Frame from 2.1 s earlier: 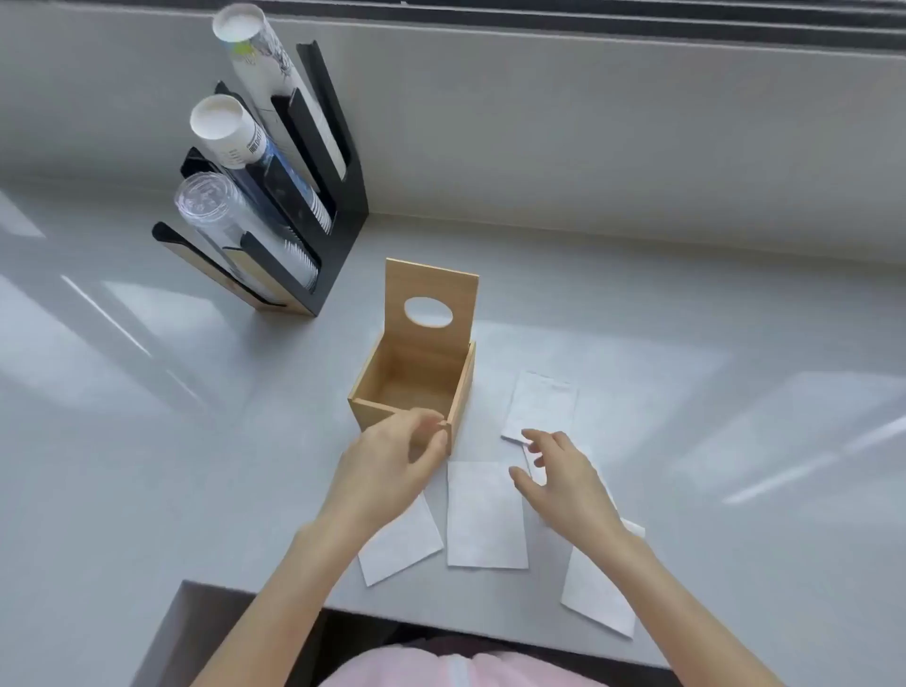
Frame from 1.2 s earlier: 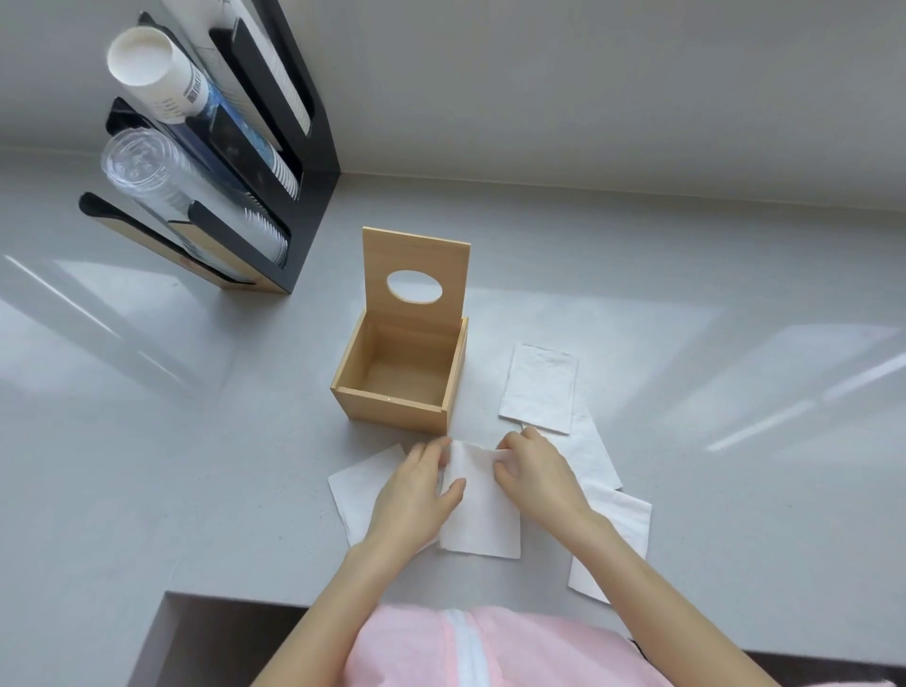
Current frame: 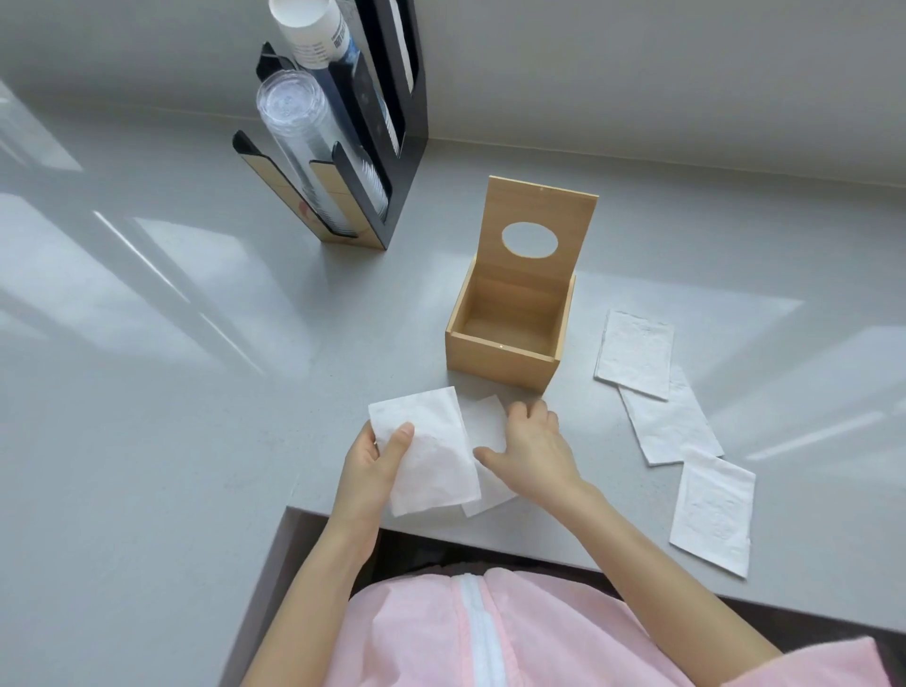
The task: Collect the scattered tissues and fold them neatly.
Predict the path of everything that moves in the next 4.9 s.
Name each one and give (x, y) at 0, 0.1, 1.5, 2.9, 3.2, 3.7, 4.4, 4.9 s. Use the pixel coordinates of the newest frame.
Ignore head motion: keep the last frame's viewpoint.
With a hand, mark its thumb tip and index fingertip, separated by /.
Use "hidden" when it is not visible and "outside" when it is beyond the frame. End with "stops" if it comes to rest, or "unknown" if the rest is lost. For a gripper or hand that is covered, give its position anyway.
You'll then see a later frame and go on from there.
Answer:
white folded tissue: (486, 442) (479, 447) (445, 456) (653, 463) (673, 458) (683, 454) (607, 407) hidden
white folded tissue: (713, 513) (713, 513) (713, 513) (713, 513) (721, 513) (749, 458) (635, 455) (626, 439)
left hand: (408, 418)/(416, 412) (398, 421)/(407, 414) (409, 410)/(453, 415) (601, 439)/(606, 431) (619, 446)/(622, 429) (622, 441)/(633, 429) (597, 416)/(620, 418) (610, 409)/(623, 410)
right hand: (482, 442)/(508, 416) (483, 447)/(508, 417) (466, 448)/(452, 442) (710, 472)/(720, 436) (723, 476)/(736, 465) (735, 435)/(746, 439) (618, 402)/(616, 403) (616, 390)/(615, 390)

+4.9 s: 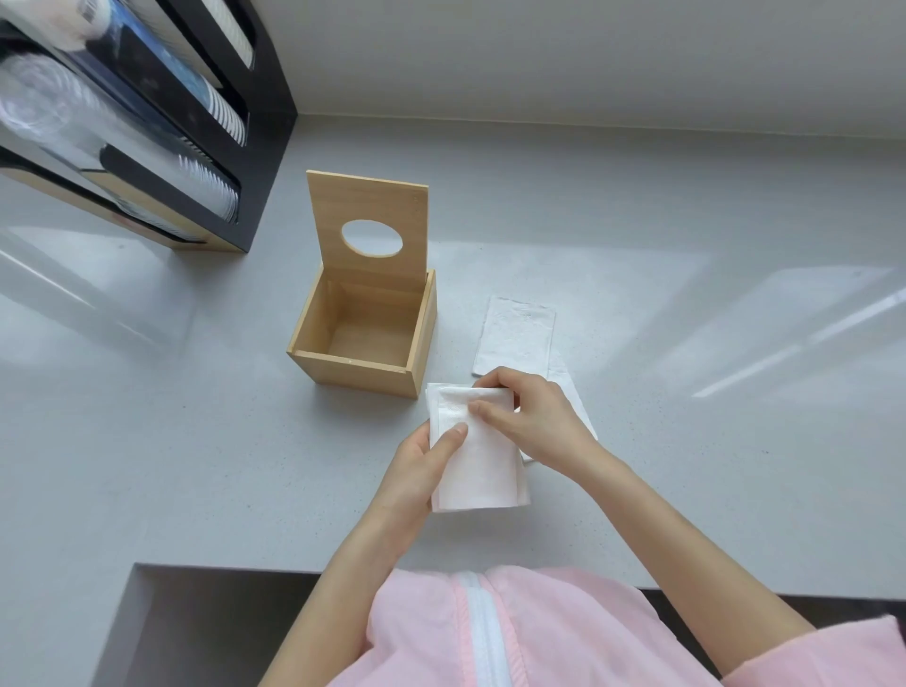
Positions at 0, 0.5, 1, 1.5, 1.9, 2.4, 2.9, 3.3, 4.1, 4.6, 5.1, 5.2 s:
white folded tissue: (515, 339) (515, 339) (509, 340) (532, 333) (474, 436) (478, 442) (474, 443) (478, 444) hidden hidden hidden hidden
white folded tissue: (572, 402) (572, 402) (572, 402) (572, 402) (572, 402) (572, 402) (572, 402) (544, 404) (475, 429) (485, 445) (479, 448) (478, 449)
left hand: (466, 418)/(485, 413) (455, 419)/(467, 410) (453, 422)/(464, 411) (455, 423)/(470, 414) (474, 417)/(491, 409) (449, 407)/(483, 408) (457, 430)/(471, 416) (462, 430)/(477, 417) (482, 431)/(489, 415) (446, 415)/(483, 412) (466, 434)/(481, 425) (464, 438)/(478, 426)
right hand: (471, 396)/(469, 397) (533, 348)/(554, 337) (539, 340)/(548, 326) (540, 338)/(530, 333) (488, 431)/(484, 418) (492, 434)/(497, 425) (561, 391)/(583, 376) (567, 396)/(574, 391) (491, 426)/(480, 414) (498, 430)/(501, 429) (492, 430)/(499, 431) (490, 431)/(498, 432)

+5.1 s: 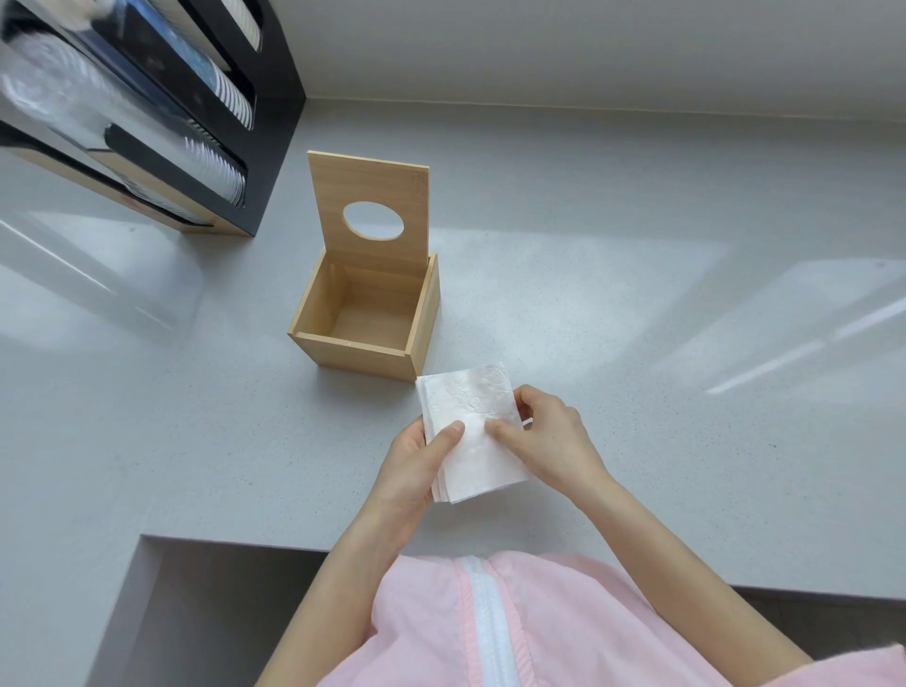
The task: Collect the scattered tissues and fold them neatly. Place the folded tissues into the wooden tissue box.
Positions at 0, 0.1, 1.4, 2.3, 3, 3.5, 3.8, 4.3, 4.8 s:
white folded tissue: (474, 432) (473, 433) (288, 318) (344, 295) (356, 312) (370, 308) (378, 311) stops
left hand: (463, 418)/(479, 410) (462, 423)/(476, 411) (312, 308)/(307, 302) (327, 279)/(323, 279) (346, 290)/(329, 315) (376, 314)/(338, 335) (368, 310)/(333, 335) (329, 324)/(343, 288) (347, 452)/(333, 386)
right hand: (489, 415)/(497, 417) (487, 417)/(496, 418) (407, 319)/(398, 326) (422, 264)/(421, 270) (432, 293)/(407, 303) (420, 311)/(414, 329) (414, 315)/(418, 332) (380, 344)/(385, 291) (419, 472)/(440, 384)

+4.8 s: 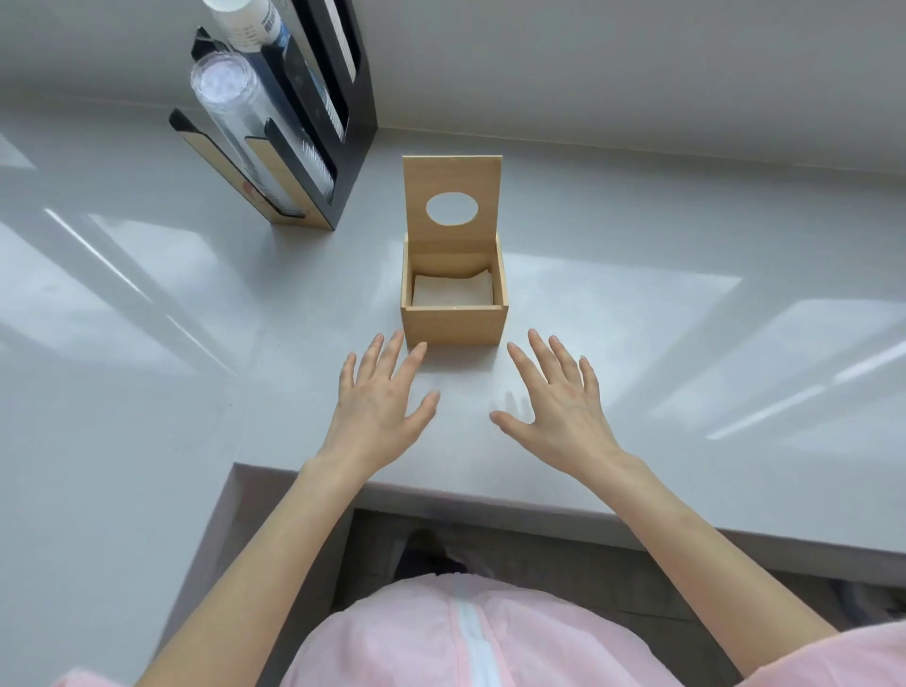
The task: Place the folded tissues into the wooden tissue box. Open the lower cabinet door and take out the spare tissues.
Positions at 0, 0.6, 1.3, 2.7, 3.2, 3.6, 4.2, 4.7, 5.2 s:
white cabinet door: hidden (509, 657) (509, 657) (418, 557) (375, 611) (340, 657) (275, 681) (277, 658) (235, 654)
left hand: (434, 387)/(422, 334) (478, 553)/(442, 481) (469, 625)/(437, 538) (463, 570)/(456, 516) (449, 639)/(422, 595) outside/(365, 668) outside outside (373, 646)/(350, 587)
right hand: (494, 407)/(512, 338) (551, 566)/(559, 478) (524, 619)/(521, 538) (543, 564)/(532, 521) (488, 676)/(473, 636) outside outside outside (414, 681)/(421, 599)

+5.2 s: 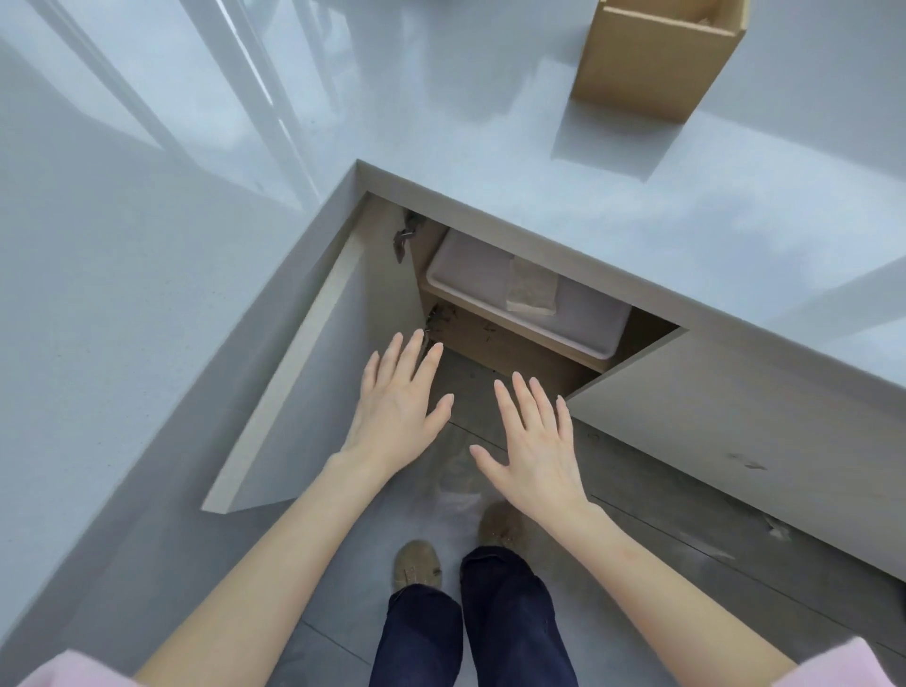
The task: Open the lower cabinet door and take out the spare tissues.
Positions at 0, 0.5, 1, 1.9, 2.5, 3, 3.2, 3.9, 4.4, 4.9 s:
stack of white tissues: (532, 288) (532, 288) (532, 288) (532, 288) (532, 286) (499, 334) (494, 341) (458, 314) (460, 233) (652, 49)
left hand: (449, 386)/(437, 331) (491, 355)/(474, 305) (497, 327)/(482, 285) (517, 297)/(504, 293) (524, 305)/(513, 297) (491, 326)/(497, 334) (491, 336)/(491, 335) (463, 322)/(454, 299) (431, 231)/(456, 231) (568, 108)/(558, 133)
right hand: (475, 436)/(499, 375) (522, 386)/(542, 333) (528, 345)/(548, 298) (542, 293)/(554, 299) (534, 295)/(540, 295) (512, 352)/(506, 337) (510, 364)/(508, 343) (486, 347)/(506, 324) (523, 290)/(518, 275) (656, 147)/(640, 134)

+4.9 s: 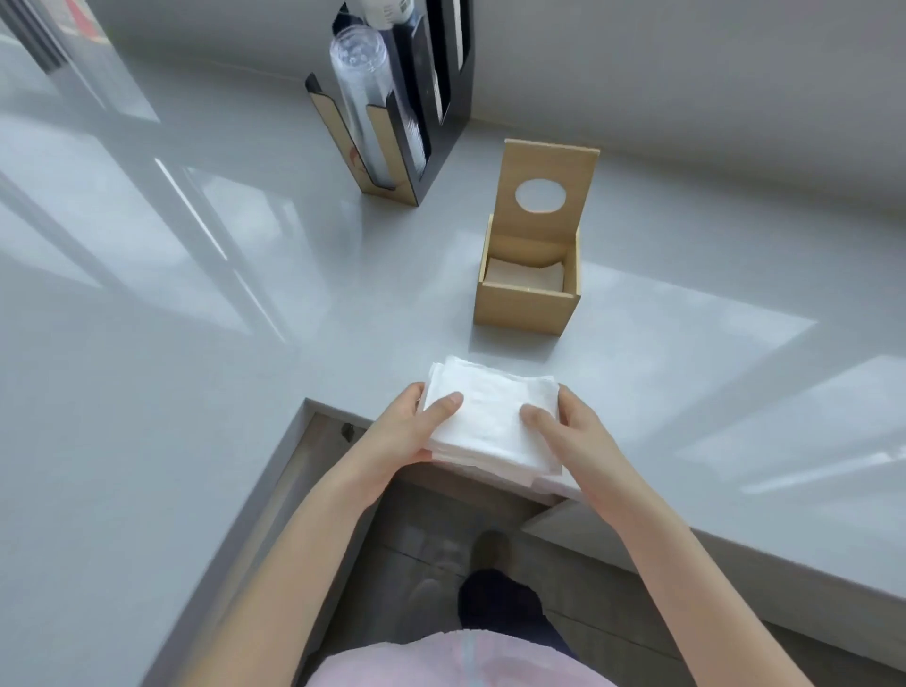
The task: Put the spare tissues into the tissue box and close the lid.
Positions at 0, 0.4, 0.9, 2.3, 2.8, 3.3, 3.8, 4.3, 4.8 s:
stack of white tissues: (491, 418) (540, 299) (543, 236) (530, 259) (528, 257) (532, 267) (530, 275) (526, 263) (526, 263)
left hand: (459, 389)/(459, 387) (496, 306)/(493, 300) (492, 238)/(496, 247) (493, 256)/(500, 250) (491, 259)/(506, 234) (505, 280)/(496, 275) (514, 280)/(513, 275) (532, 204)/(548, 194) (530, 143)/(534, 101)
right hand: (527, 404)/(517, 389) (569, 315)/(560, 296) (578, 253)/(587, 239) (567, 285)/(560, 268) (551, 248)/(542, 244) (554, 274)/(549, 280) (551, 283)/(545, 286) (560, 240)/(542, 213) (590, 164)/(596, 129)

